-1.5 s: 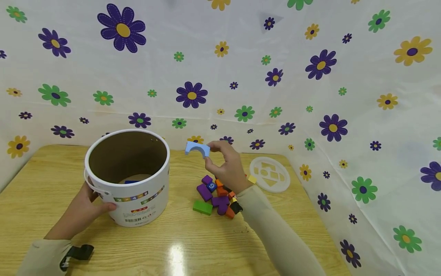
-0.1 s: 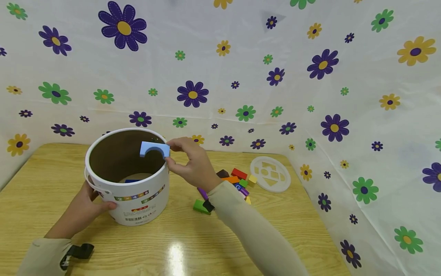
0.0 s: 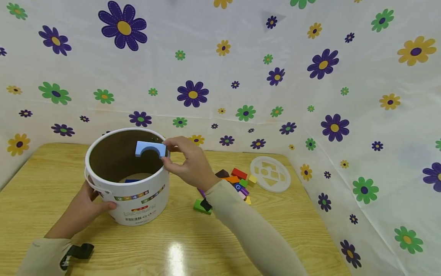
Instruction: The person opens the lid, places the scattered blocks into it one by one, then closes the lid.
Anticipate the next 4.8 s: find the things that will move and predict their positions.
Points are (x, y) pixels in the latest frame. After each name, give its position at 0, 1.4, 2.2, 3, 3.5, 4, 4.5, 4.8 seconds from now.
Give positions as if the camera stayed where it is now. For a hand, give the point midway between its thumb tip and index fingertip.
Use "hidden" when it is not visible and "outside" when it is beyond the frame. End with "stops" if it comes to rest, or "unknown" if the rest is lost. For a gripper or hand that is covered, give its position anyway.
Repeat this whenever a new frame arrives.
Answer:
light blue arch block: (150, 147) (151, 168) (136, 174) stops
yellow arch block: (248, 201) (248, 201) (248, 201) (245, 203) (245, 203) (243, 194) (235, 176) (229, 170)
right hand: (167, 152) (154, 156) (239, 167) (248, 200) (249, 200) (249, 191) (242, 174) (238, 168)

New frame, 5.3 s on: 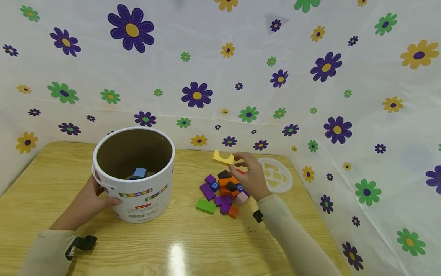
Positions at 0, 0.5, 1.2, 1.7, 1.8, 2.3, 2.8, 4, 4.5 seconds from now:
yellow arch block: (223, 159) (213, 154) (183, 144) (154, 145) (152, 145) (146, 150) (153, 165) hidden hidden
right hand: (231, 161) (222, 154) (195, 145) (170, 146) (167, 146) (162, 149) (162, 151) (257, 178) (257, 181)

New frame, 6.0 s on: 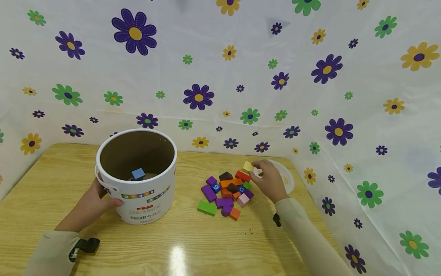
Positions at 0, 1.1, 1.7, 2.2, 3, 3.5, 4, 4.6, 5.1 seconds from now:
small yellow cube: (248, 166) (230, 159) (218, 156) (207, 152) (168, 147) (158, 152) hidden hidden hidden
right hand: (250, 168) (233, 160) (223, 157) (212, 153) (177, 149) (168, 153) (168, 154) (213, 162) (248, 186)

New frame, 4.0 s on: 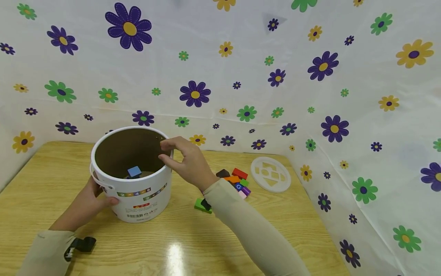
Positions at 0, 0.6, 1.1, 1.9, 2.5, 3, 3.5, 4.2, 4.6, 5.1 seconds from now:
purple cylinder block: (246, 191) (246, 191) (246, 191) (247, 191) (250, 191) (252, 192) (254, 175) (234, 160) (210, 150) (173, 150)
right hand: (165, 152) (210, 159) (244, 183) (248, 191) (249, 190) (254, 192) (255, 175) (236, 160) (214, 151) (180, 151)

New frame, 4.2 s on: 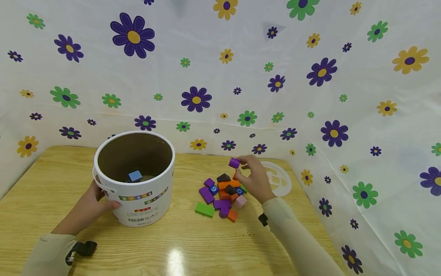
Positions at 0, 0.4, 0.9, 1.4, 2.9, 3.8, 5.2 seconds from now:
purple cylinder block: (234, 163) (211, 154) (175, 154) (157, 153) hidden hidden hidden
right hand: (236, 164) (215, 155) (181, 155) (166, 153) (208, 165) (249, 188) (247, 189)

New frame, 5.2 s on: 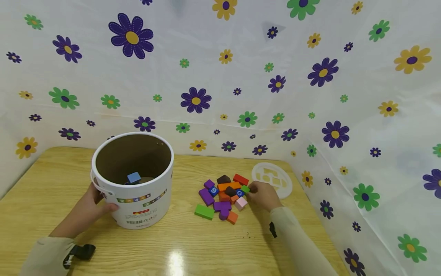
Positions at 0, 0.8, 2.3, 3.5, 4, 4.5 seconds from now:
small green cube: (245, 189) (235, 170) (172, 150) hidden hidden hidden
right hand: (248, 190) (239, 173) (180, 151) (178, 157) (243, 170) (248, 181)

